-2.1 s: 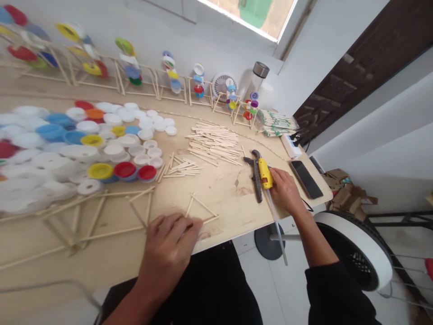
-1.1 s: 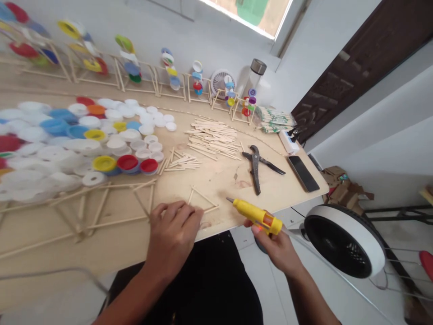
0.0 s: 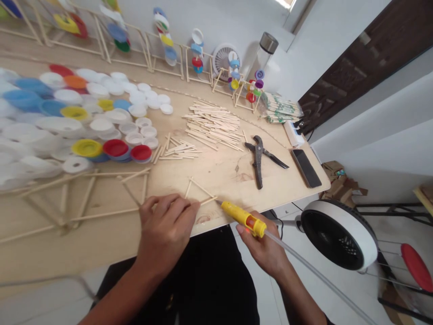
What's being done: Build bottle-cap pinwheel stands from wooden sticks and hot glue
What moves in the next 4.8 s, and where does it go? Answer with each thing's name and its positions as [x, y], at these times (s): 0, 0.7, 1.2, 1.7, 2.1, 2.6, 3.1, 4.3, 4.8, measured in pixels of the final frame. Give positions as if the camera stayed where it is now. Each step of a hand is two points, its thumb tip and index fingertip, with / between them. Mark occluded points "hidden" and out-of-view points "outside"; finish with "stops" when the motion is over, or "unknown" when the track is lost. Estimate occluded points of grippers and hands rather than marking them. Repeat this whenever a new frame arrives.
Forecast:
yellow hot glue gun: [244, 218] [244, 218] [253, 219] [266, 227] [232, 235] [210, 236] [204, 236] stops
wooden stick: [207, 200] [207, 201] [209, 202] [206, 203] [185, 213] [166, 228] [166, 230] stops
left hand: [192, 208]/[201, 210] [193, 208]/[201, 210] [193, 209]/[201, 210] [193, 210]/[199, 209] [164, 232]/[173, 223] [146, 264]/[155, 246] [151, 258]/[157, 245] [150, 255]/[158, 245] [150, 254]/[159, 245]
right hand: [239, 226]/[249, 235] [240, 226]/[249, 235] [245, 228]/[246, 231] [254, 237]/[251, 241] [226, 244]/[238, 250] [210, 244]/[226, 251] [207, 244]/[220, 248] stops

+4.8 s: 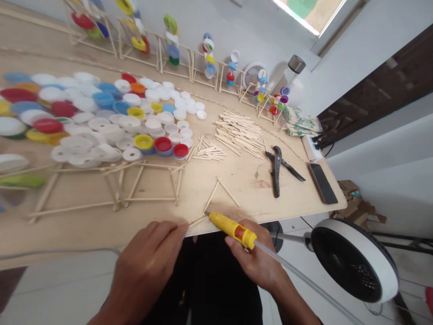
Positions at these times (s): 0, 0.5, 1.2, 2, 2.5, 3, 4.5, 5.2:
yellow hot glue gun: [232, 229] [230, 231] [264, 229] [300, 172] [289, 171] [293, 176] stops
wooden stick: [196, 222] [195, 222] [197, 222] [197, 221] [198, 221] [221, 229] [217, 209] [217, 209]
right hand: [228, 238]/[241, 247] [227, 240]/[237, 248] [254, 247]/[241, 233] [303, 178]/[300, 171] [295, 181]/[293, 167] [231, 236]/[226, 233] [234, 209]/[229, 211] [234, 209]/[230, 211]

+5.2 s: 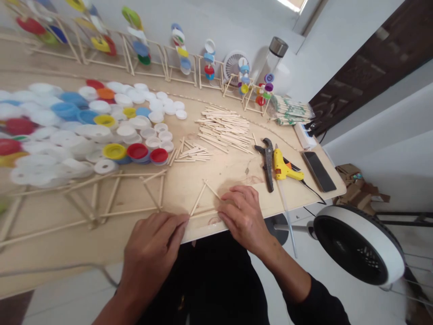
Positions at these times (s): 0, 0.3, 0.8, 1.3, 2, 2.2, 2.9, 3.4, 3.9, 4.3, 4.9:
left hand: [183, 225]/[189, 223] [183, 225]/[188, 222] [183, 225]/[188, 222] [183, 225]/[188, 222] [183, 226]/[189, 222] [183, 225]/[189, 222] [183, 225]/[189, 222] [179, 233]/[190, 220] [179, 236]/[193, 221] [179, 235]/[191, 221] [131, 273]/[143, 255]
right hand: [223, 211]/[218, 213] [231, 208]/[226, 208] [238, 211]/[232, 211] [234, 209]/[229, 208] [234, 208]/[229, 209] [234, 207]/[229, 209] [232, 208]/[227, 211] [237, 218]/[229, 211] [233, 219]/[225, 211] [236, 218]/[226, 211] [215, 192]/[221, 196]

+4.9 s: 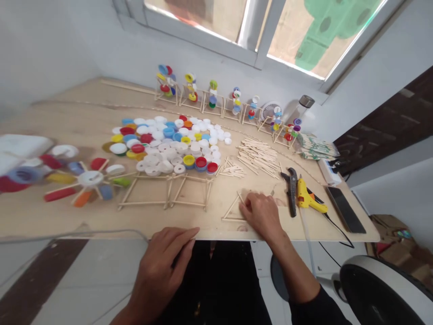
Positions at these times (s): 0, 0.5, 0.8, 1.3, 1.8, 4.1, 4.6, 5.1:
triangular wooden stick frame: [235, 210] [243, 215] [235, 212] [228, 222] [233, 230] hidden [215, 207] [214, 205]
wooden stick: [235, 219] [243, 226] [232, 221] [225, 231] [229, 239] hidden hidden hidden
wooden stick stand frame: [190, 190] [190, 190] [190, 190] [192, 192] [176, 197] [168, 186] stops
left hand: [190, 243]/[199, 233] [170, 241]/[176, 230] [166, 222]/[170, 213] [172, 193]/[165, 195] [153, 195]/[155, 200] unknown
right hand: [244, 204]/[248, 209] [252, 204]/[253, 209] [247, 204]/[246, 208] [242, 212]/[239, 215] [247, 220]/[244, 222] unknown

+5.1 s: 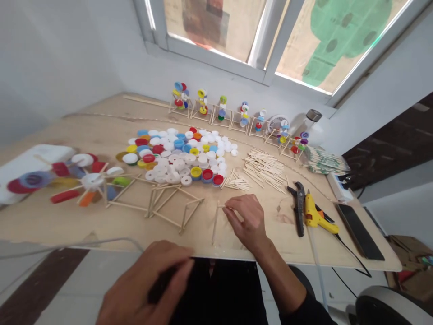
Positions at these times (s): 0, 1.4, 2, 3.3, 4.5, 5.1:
triangular wooden stick frame: [219, 221] [207, 213] [198, 204] stops
left hand: [183, 263]/[187, 258] [190, 225]/[190, 222] [191, 221]/[189, 218] [188, 222]/[185, 219] [212, 233]/[214, 231] [212, 233]/[214, 231]
right hand: [227, 208]/[225, 210] [212, 200]/[212, 205] [203, 194]/[204, 199] [247, 194]/[242, 196] [257, 182]/[258, 181] [261, 183]/[258, 184]

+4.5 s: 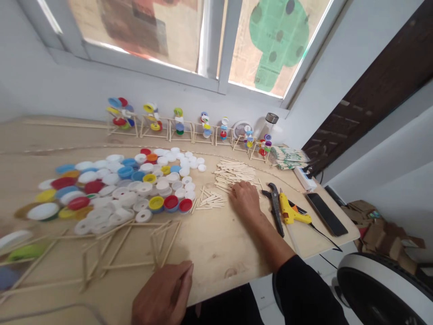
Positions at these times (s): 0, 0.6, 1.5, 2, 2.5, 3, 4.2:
wooden stick: hidden hidden [214, 249] [214, 254] [216, 255] [216, 256] [225, 249]
left hand: [186, 275]/[189, 271] [186, 275]/[189, 271] [205, 266]/[205, 249] [216, 249]/[212, 251] [217, 245]/[212, 249] [218, 256]/[214, 257] [210, 252]/[209, 254]
right hand: [232, 194]/[233, 192] [236, 194]/[234, 195] [210, 263]/[215, 264] [213, 268]/[216, 269] [218, 258]/[216, 269] [214, 269]/[219, 277] [235, 255]/[236, 263]

